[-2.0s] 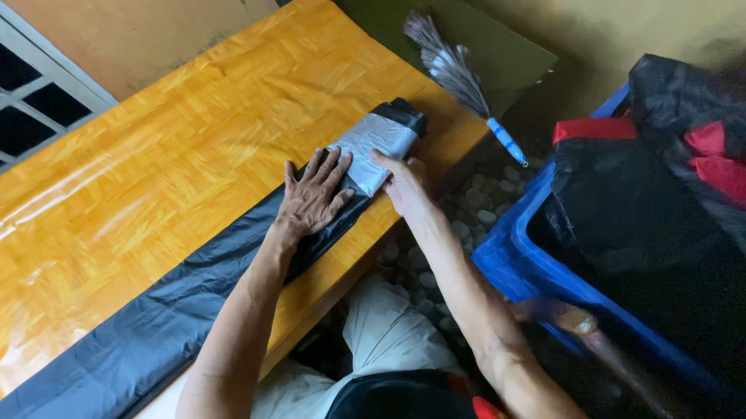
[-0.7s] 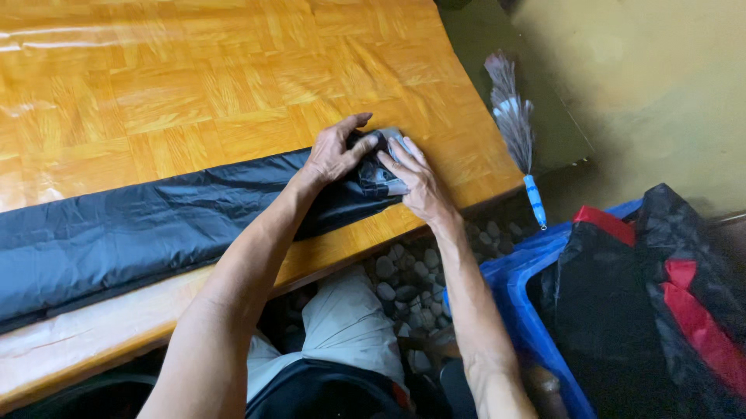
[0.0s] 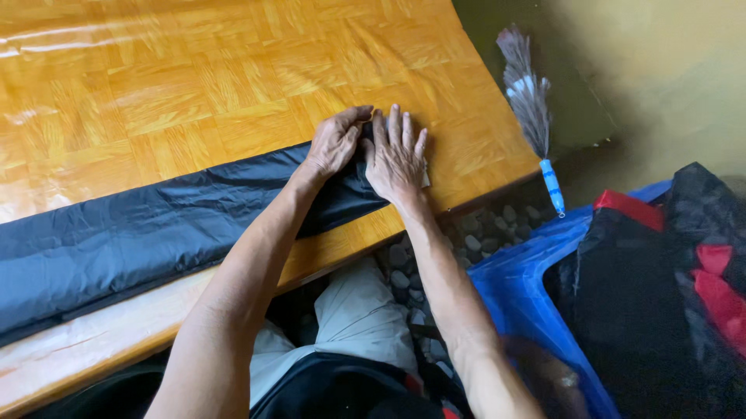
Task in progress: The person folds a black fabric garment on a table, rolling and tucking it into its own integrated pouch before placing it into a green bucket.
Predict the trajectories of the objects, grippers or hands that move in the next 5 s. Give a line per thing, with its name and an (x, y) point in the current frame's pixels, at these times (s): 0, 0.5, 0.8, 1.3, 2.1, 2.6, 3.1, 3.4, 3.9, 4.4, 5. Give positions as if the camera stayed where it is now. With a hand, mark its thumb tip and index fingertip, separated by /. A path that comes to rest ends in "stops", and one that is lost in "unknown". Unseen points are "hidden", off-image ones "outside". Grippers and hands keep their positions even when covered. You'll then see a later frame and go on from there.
black fabric garment: (204, 215) (210, 212) (210, 216) (218, 212) (190, 221) (175, 227) (179, 227) (174, 226) (161, 231) (122, 248) (135, 243)
left hand: (357, 126)/(374, 109) (376, 142)/(379, 135) (379, 156)/(386, 132) (383, 166)/(390, 139) (366, 163)/(372, 139) (357, 176)/(365, 140) (355, 178)/(362, 139) (356, 190)/(361, 141) (357, 200)/(352, 134) (286, 110)/(312, 130) (301, 145)/(302, 128)
right hand: (364, 143)/(376, 114) (372, 150)/(382, 115) (379, 163)/(397, 106) (418, 170)/(420, 142) (365, 142)/(379, 121) (366, 146)/(384, 118) (391, 142)/(411, 131) (388, 153)/(421, 130) (375, 159)/(396, 141) (311, 209)/(324, 171) (316, 144)/(318, 122)

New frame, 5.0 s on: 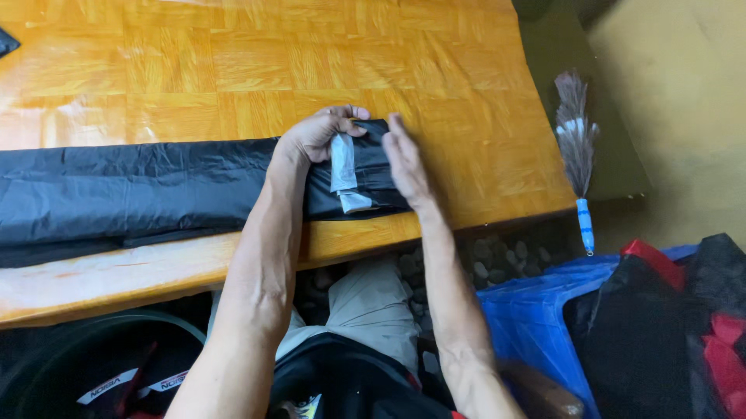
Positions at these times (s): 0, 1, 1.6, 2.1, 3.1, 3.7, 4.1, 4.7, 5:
black fabric garment: (198, 186) (164, 193) (175, 186) (224, 172) (214, 177) (219, 175) (184, 182) (180, 183) (173, 187)
left hand: (362, 134)/(365, 119) (324, 165)/(324, 123) (327, 169)/(328, 137) (335, 172)/(305, 132) (357, 185)/(360, 147) (352, 172)/(356, 149) (300, 130)/(313, 124) (293, 130)/(270, 95) (276, 127)/(270, 97)
right hand: (385, 133)/(387, 115) (337, 152)/(347, 122) (334, 152)/(336, 122) (359, 146)/(360, 121) (367, 151)/(402, 106) (351, 162)/(385, 152) (348, 179)/(359, 144) (288, 137)/(298, 113) (261, 150)/(285, 111)

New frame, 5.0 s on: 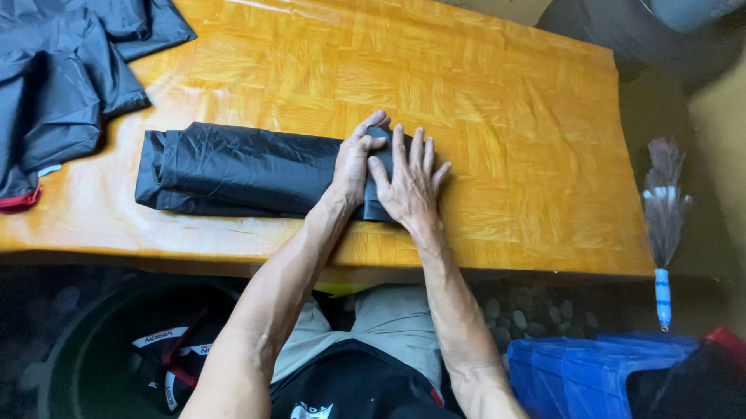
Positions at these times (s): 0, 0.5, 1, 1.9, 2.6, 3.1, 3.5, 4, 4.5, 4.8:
black fabric garment: (286, 175) (287, 180) (327, 157) (336, 161) (336, 162) (340, 159) (342, 156) (368, 164) (389, 166) (393, 168)
left hand: (382, 139)/(382, 112) (353, 176)/(349, 147) (385, 177)/(393, 146) (398, 185)/(405, 155) (340, 187)/(312, 177) (321, 125)/(285, 142) (308, 127)/(275, 139) (317, 159)/(319, 129) (333, 173)/(365, 148) (399, 181)/(395, 151)
right hand: (371, 157)/(396, 127) (361, 169)/(377, 130) (393, 148)/(398, 122) (417, 154)/(438, 132) (401, 145)/(407, 131) (403, 143)/(409, 129) (405, 142)/(411, 129) (404, 145)/(410, 131) (408, 153)/(411, 132) (411, 178)/(410, 130)

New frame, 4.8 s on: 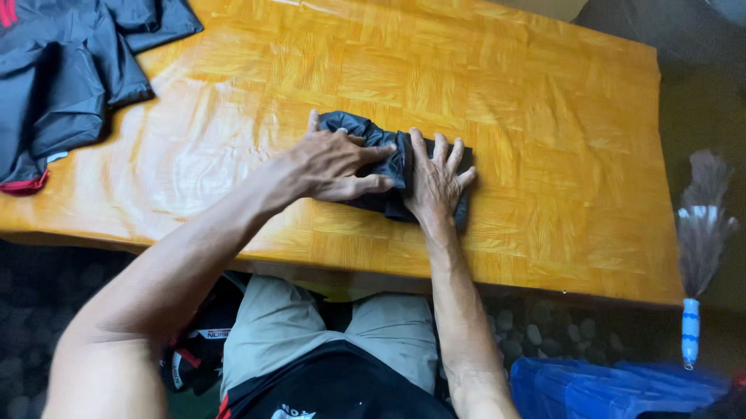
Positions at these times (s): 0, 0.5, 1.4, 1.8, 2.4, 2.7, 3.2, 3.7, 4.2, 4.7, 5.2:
black fabric garment: (390, 171) (390, 170) (389, 172) (389, 170) (387, 170) (388, 171) (389, 172) (363, 155) (350, 158) (347, 159) (342, 163)
left hand: (391, 186)/(393, 154) (393, 134)/(390, 140) (388, 182)/(399, 147) (386, 181)/(402, 145) (385, 184)/(404, 141) (397, 185)/(397, 145) (396, 185)/(393, 148) (373, 192)/(387, 154) (384, 191)/(388, 172) (384, 179)/(384, 171) (366, 258)/(362, 252)
right hand: (411, 183)/(413, 131) (412, 191)/(415, 129) (410, 149)/(417, 129) (407, 151)/(420, 127) (406, 155)/(417, 128) (406, 153)/(417, 129) (466, 152)/(469, 144) (413, 81)/(381, 98) (316, 73)/(339, 106) (288, 95)/(326, 113) (288, 98)/(318, 108)

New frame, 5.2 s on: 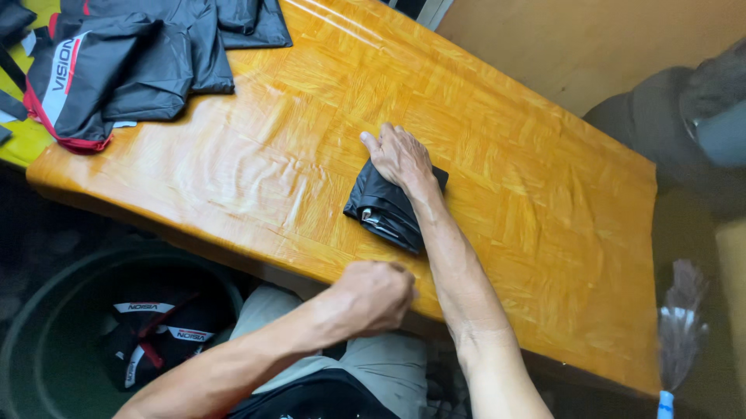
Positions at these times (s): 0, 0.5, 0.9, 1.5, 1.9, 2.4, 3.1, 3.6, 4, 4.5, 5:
black fabric garment: (394, 203) (396, 201) (405, 206) (421, 206) (430, 236) (421, 219) (415, 204) (455, 226) (446, 239) (409, 242) (414, 235)
left hand: (403, 299)/(398, 292) (378, 164)/(384, 145) (395, 173)/(401, 153) (401, 207)/(386, 143) (414, 240)/(399, 199) (406, 175)/(385, 185) (390, 168)/(376, 174) (449, 250)/(455, 194) (489, 211)/(486, 161) (432, 187)/(433, 180) (424, 182)/(415, 189)
right hand: (364, 134)/(382, 147) (395, 122)/(398, 138) (393, 127)/(397, 134) (505, 162)/(477, 164) (467, 225)/(458, 223) (453, 165)/(457, 184) (401, 200)/(439, 175) (434, 248)/(463, 205) (488, 225)/(500, 187) (435, 201)/(431, 184) (433, 190)/(426, 198)

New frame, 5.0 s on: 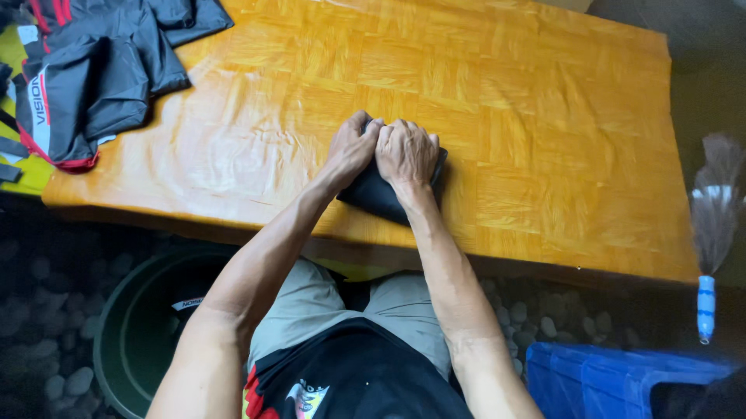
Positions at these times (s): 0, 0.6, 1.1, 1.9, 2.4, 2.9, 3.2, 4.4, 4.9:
black fabric garment: (387, 175) (394, 178) (382, 184) (373, 164) (347, 171) (334, 171) (316, 170) (364, 173) (404, 189)
black pouch with red zipper: hidden hidden hidden hidden hidden hidden outside (379, 85) (412, 86)
left hand: (380, 118)/(377, 129) (376, 118)/(375, 119) (385, 110)/(380, 111) (420, 165)/(382, 114) (383, 189)/(368, 128) (375, 185)/(365, 135) (349, 167)/(332, 130) (408, 201)/(400, 139) (448, 220)/(432, 136)
right hand: (391, 124)/(391, 136) (383, 112)/(396, 136) (394, 112)/(398, 136) (386, 101)/(392, 134) (378, 118)/(391, 139) (207, 73)/(208, 71) (186, 21)/(192, 15) (441, 110)/(443, 106) (412, 166)/(420, 173)

